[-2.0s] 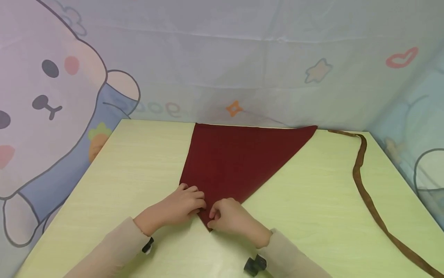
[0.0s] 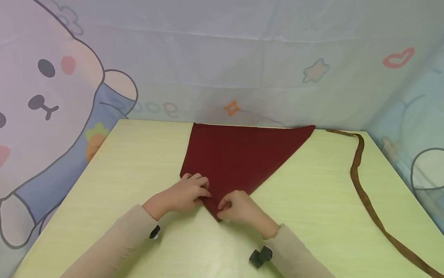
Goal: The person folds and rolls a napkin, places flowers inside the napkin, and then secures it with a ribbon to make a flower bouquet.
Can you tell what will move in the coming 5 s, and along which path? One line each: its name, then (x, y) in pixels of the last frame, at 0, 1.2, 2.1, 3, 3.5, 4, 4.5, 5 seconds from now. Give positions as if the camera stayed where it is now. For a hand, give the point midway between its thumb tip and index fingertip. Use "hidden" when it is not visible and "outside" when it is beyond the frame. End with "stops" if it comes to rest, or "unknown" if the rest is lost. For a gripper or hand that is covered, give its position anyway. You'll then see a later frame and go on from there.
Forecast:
dark red cloth napkin: (230, 161) (232, 160) (234, 158) (236, 157) (238, 156) stops
left hand: (205, 196) (210, 193) (216, 190) (220, 188) (223, 185) (223, 184) (224, 182) (223, 179)
right hand: (218, 209) (222, 202) (226, 199) (231, 195) (233, 191) (233, 193) (235, 191) (236, 191)

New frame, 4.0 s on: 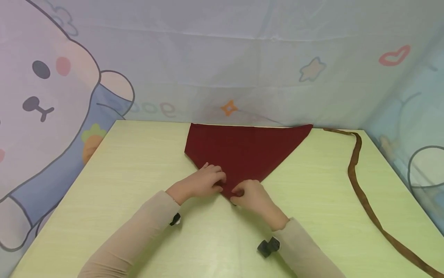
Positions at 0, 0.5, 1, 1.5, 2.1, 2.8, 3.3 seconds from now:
dark red cloth napkin: (236, 155) (237, 155) (237, 154) (238, 154) (239, 154) (238, 157) (234, 168)
left hand: (221, 184) (222, 183) (220, 179) (222, 176) (219, 171) (214, 170) (214, 187)
right hand: (230, 193) (233, 191) (234, 191) (235, 188) (238, 185) (243, 189) (249, 202)

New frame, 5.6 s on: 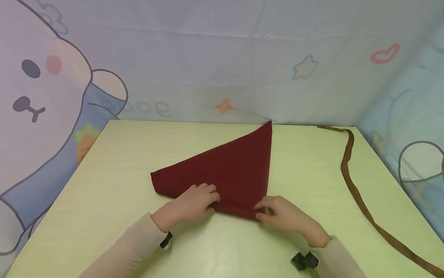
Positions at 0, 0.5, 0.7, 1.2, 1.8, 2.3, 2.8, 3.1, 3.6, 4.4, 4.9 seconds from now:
dark red cloth napkin: (225, 178) (226, 177) (226, 176) (228, 175) (228, 174) (229, 173) (230, 172) (230, 171) (232, 170) stops
left hand: (214, 203) (215, 198) (217, 194) (217, 193) (218, 194) (219, 190) (218, 190) (219, 188) (221, 183) (221, 179) (223, 178)
right hand: (252, 209) (254, 204) (254, 202) (254, 204) (255, 199) (253, 201) (254, 196) (254, 192) (254, 193) (253, 189) (254, 188)

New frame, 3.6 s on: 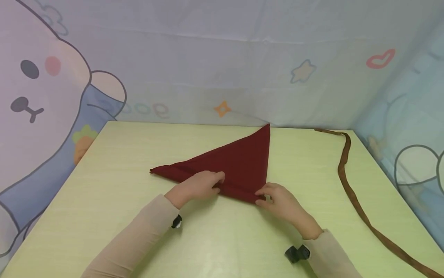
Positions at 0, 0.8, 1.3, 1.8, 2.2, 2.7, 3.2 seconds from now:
right hand: (253, 195) (251, 191) (252, 190) stops

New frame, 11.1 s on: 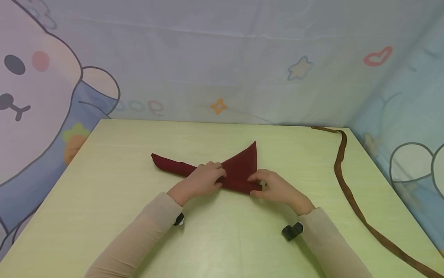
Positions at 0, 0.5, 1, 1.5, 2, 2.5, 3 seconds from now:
dark red cloth napkin: (230, 175) (232, 174) (232, 173) (234, 173) (235, 172) (236, 169) (237, 168)
left hand: (222, 179) (224, 178) (225, 175) (226, 174) (228, 172) (230, 170) (233, 168)
right hand: (247, 185) (247, 183) (247, 182) (247, 180) (247, 177) (247, 175) (247, 172)

